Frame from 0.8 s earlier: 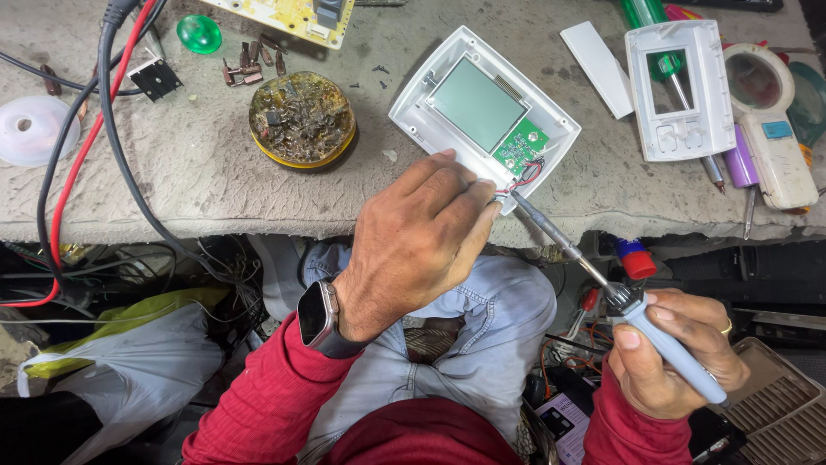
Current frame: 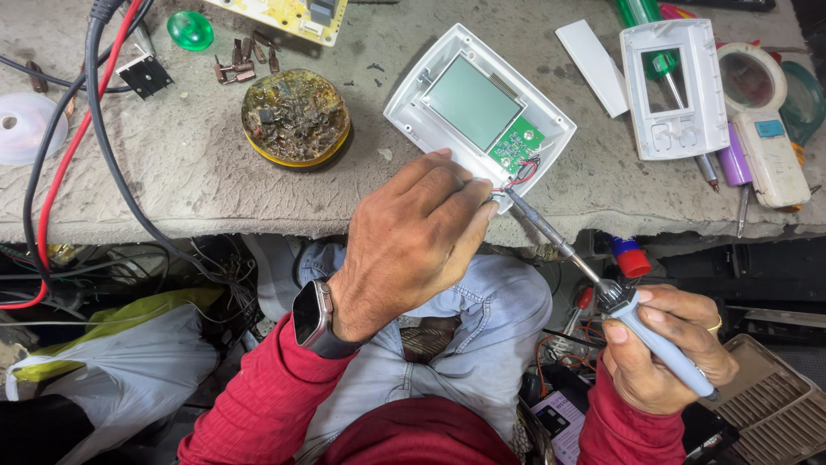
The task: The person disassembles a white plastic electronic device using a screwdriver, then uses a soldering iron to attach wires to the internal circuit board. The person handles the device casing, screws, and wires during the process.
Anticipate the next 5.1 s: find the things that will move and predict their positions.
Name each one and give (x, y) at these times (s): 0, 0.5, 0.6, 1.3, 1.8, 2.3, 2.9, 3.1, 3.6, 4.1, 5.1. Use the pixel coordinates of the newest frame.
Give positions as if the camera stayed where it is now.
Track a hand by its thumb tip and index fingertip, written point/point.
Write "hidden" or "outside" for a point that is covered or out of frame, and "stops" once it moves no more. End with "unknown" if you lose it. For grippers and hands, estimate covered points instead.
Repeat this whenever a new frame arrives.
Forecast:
soldering iron with light blue handle: (614, 298) (648, 303) (654, 302) (615, 301) (652, 301) (671, 292) (702, 251) (716, 189) (653, 71) (654, 74) (700, 127)
white device casing with LCD and green circuit board: (480, 114) (480, 114) (480, 114) (479, 113) (479, 113) (480, 114) (481, 116) (483, 117) (484, 116) (486, 118) (501, 123)
left hand: (491, 213)/(485, 189) (490, 213)/(485, 188) (489, 212)/(484, 189) (489, 212)/(485, 188) (487, 212)/(483, 189) (488, 212)/(484, 187) (488, 210)/(483, 185) (489, 210)/(485, 185) (488, 214)/(488, 185) (496, 212)/(497, 180) (497, 199)/(503, 176)
right hand: (608, 318)/(632, 318) (634, 309)/(629, 338) (644, 304)/(634, 332) (614, 319)/(653, 318) (640, 312)/(635, 340) (671, 325)/(710, 318) (678, 295)/(742, 282) (681, 242)/(741, 212) (565, 133)/(650, 87) (555, 137)/(651, 95) (646, 174)/(697, 150)

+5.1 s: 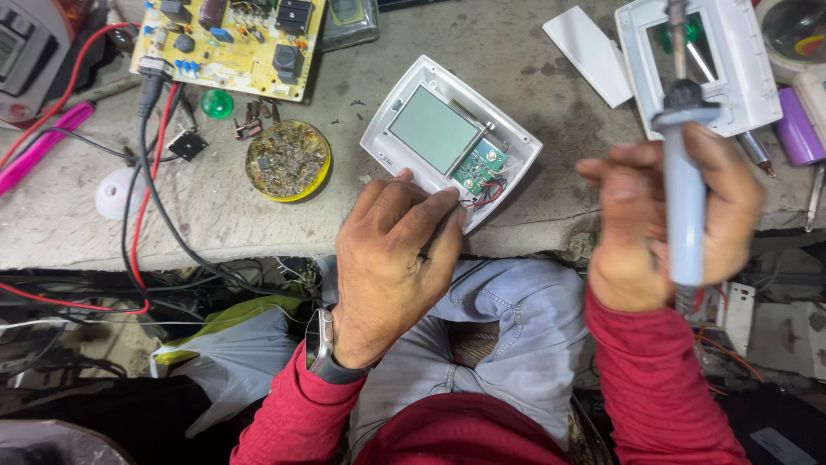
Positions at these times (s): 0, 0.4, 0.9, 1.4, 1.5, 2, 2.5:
soldering iron with light blue handle: (684, 110) (747, 153) (708, 217) (680, 236) (676, 227) (653, 214) (663, 187)
left hand: (459, 213)/(456, 193) (462, 216)/(458, 192) (463, 218)/(460, 197) (463, 219)/(455, 212) stops
right hand: (623, 171)/(689, 135) (689, 224)/(756, 193) (718, 288)/(756, 250) (778, 267)/(756, 245) (772, 251)/(752, 235) (740, 224)/(723, 215) (751, 183)/(723, 174)

